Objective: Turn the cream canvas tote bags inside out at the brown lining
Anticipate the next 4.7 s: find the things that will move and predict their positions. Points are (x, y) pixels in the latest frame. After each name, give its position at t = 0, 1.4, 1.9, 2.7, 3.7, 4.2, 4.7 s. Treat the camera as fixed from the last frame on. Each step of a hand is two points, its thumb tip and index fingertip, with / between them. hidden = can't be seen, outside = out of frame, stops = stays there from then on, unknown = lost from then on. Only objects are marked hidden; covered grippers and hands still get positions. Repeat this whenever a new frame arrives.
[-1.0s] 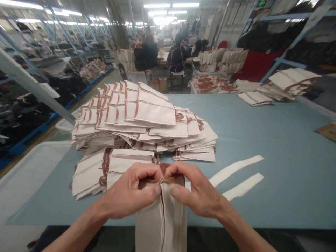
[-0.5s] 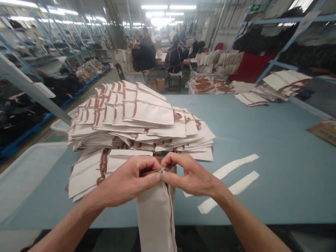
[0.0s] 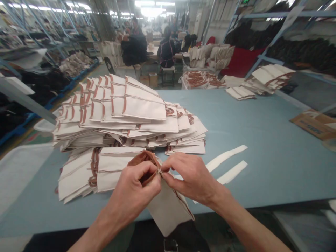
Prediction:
cream canvas tote bag with brown lining: (163, 196) (152, 230) (154, 233) (163, 214) (163, 199) (166, 195) (167, 194)
white fabric strip: (211, 165) (211, 165) (211, 165) (211, 165) (201, 172) stops
left hand: (157, 175)/(156, 185) (148, 208)/(141, 230) (154, 212)/(148, 233) (163, 202)/(155, 218) (176, 193)/(174, 189) (181, 190)/(179, 184) (180, 191)/(182, 184)
right hand: (164, 169)/(162, 172) (151, 216)/(155, 220) (163, 225)/(163, 238) (159, 218)/(164, 217) (183, 186)/(185, 184) (183, 186)/(185, 185) (189, 183)/(190, 183)

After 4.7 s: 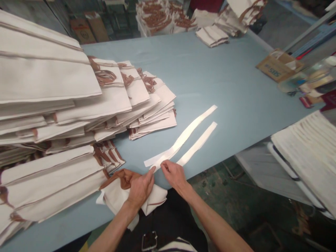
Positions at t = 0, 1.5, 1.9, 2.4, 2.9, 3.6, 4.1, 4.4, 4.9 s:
cream canvas tote bag with brown lining: (130, 197) (127, 198) (124, 203) outside outside hidden outside outside outside
white fabric strip: (168, 154) hidden (202, 117) (99, 221) outside outside outside outside outside
left hand: (152, 177)/(154, 168) (151, 179)/(155, 168) (151, 176)/(153, 169) (162, 208)/(169, 203) (125, 240)/(145, 195) outside outside outside outside

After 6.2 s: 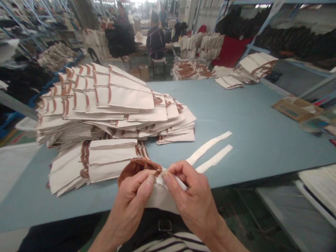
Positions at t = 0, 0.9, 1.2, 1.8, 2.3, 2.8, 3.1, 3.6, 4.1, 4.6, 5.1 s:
cream canvas tote bag with brown lining: (155, 189) (155, 189) (154, 189) (156, 190) (153, 186) (149, 187) (153, 187) (159, 197) (158, 207) (164, 209) (168, 202)
white fabric strip: (169, 180) (168, 180) (166, 181) (170, 184) (165, 186) (156, 191) (159, 193) (154, 221) (143, 223) (149, 226) (161, 220)
left hand: (156, 175)/(165, 184) (154, 174)/(162, 185) (153, 174)/(155, 193) (158, 178)/(159, 188) (151, 183)/(155, 196) (147, 183)/(150, 196) (156, 182)/(155, 195) (150, 190)/(149, 202) (144, 204)/(138, 217) (150, 201)/(137, 217) (157, 191)/(147, 212)
right hand: (165, 171)/(166, 180) (162, 171)/(163, 179) (161, 173)/(164, 182) (162, 174)/(164, 182) (158, 181)/(161, 187) (151, 182)/(157, 188) (156, 180)/(161, 187) (167, 189)/(167, 200) (148, 197)/(146, 199) (158, 190)/(163, 205) (168, 181)/(167, 193)

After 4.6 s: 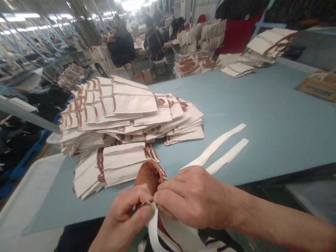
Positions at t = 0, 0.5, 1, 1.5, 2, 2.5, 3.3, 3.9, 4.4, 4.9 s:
cream canvas tote bag with brown lining: (165, 213) (170, 207) (168, 207) (170, 203) (168, 197) (169, 193) (170, 187) (166, 182) (163, 190) (163, 205)
white fabric strip: (153, 231) (167, 224) (165, 221) (169, 216) (177, 212) (177, 205) (173, 201) (174, 197) (169, 208) (179, 229)
left hand: (153, 205)/(144, 221) (161, 194)/(153, 216) (162, 196)/(157, 215) (164, 185)/(169, 199) (163, 180)/(169, 190) (164, 174)/(169, 183) (160, 180)/(169, 179) (160, 178)/(168, 178) (153, 189)/(169, 186) (156, 200)/(164, 205)
right hand: (160, 194)/(167, 208) (171, 185)/(172, 196) (175, 183)/(171, 191) (179, 181)/(178, 186) (176, 179)/(173, 178) (177, 173)/(174, 175) (171, 170)/(175, 178) (165, 166)/(181, 172) (162, 177)/(176, 185) (172, 200)/(179, 205)

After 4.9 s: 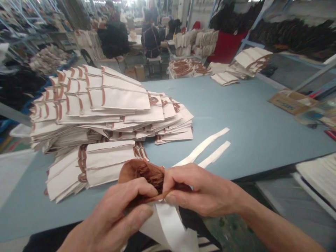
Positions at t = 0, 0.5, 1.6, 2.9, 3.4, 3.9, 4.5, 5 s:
cream canvas tote bag with brown lining: (155, 205) (162, 205) (157, 190) (155, 185) (156, 188) (151, 200) (63, 234) hidden
white fabric strip: (171, 228) (175, 228) (164, 204) (171, 210) (139, 208) (133, 216) (63, 228) hidden
left hand: (148, 199)/(156, 205) (164, 205)/(160, 217) (150, 173)/(139, 190) (167, 201)/(151, 216) (132, 174)/(119, 190) (134, 180)/(120, 195) (4, 198)/(10, 223) unknown
right hand: (165, 199)/(171, 204) (174, 201)/(172, 209) (163, 181)/(161, 191) (172, 192)/(171, 204) (176, 146)/(167, 168) (165, 173)/(173, 182) (150, 158)/(149, 165) (140, 174)/(143, 183)

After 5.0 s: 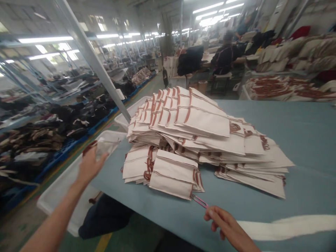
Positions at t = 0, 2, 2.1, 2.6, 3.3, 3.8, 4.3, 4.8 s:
second cream canvas tote bag with brown lining: (173, 174) (263, 227) (271, 236) outside outside outside outside outside
right hand: (207, 209)/(205, 219) (258, 217)/(255, 224) (264, 232)/(263, 242) outside outside outside outside outside

